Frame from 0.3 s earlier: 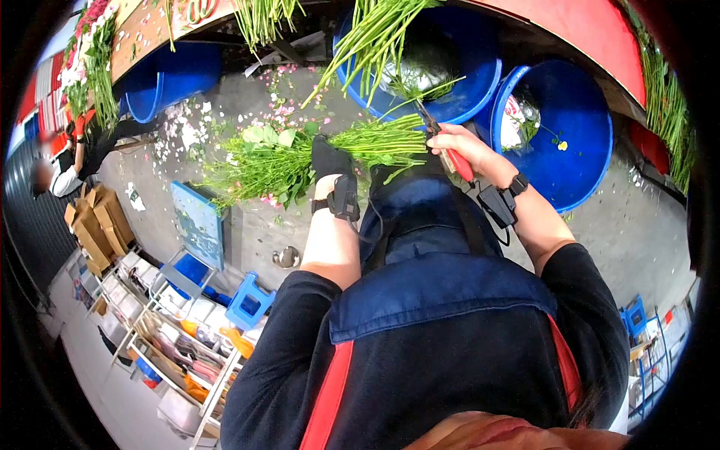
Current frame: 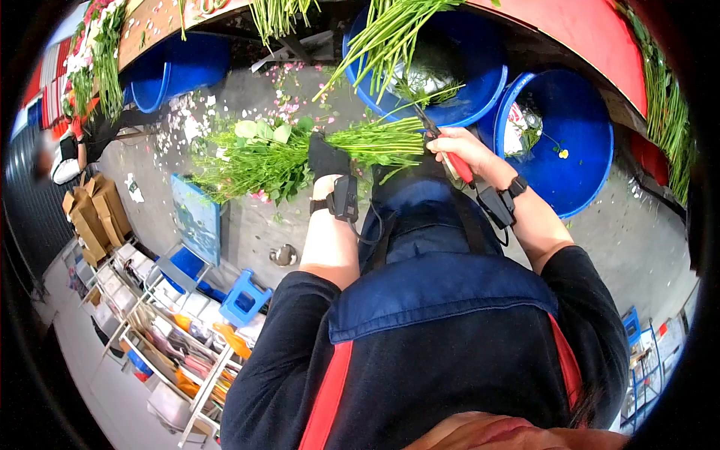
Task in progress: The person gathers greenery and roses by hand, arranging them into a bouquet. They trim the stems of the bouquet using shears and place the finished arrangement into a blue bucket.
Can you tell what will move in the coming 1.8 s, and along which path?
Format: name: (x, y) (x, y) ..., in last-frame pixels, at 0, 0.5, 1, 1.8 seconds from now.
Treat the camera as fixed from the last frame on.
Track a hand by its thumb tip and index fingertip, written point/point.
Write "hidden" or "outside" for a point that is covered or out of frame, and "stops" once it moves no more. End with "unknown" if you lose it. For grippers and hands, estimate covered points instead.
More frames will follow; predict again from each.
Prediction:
bouquet of greenery and roses with trimmed stems: (295, 157) (291, 159) (231, 170) hidden
red-handled shears: (443, 148) (449, 144) (571, 17) (590, 17)
left hand: (344, 145)/(330, 130) (336, 142)/(327, 129) (252, 157)/(261, 149) unknown
right hand: (430, 145)/(429, 143) (433, 141)/(440, 148) (558, 12)/(588, 23) unknown

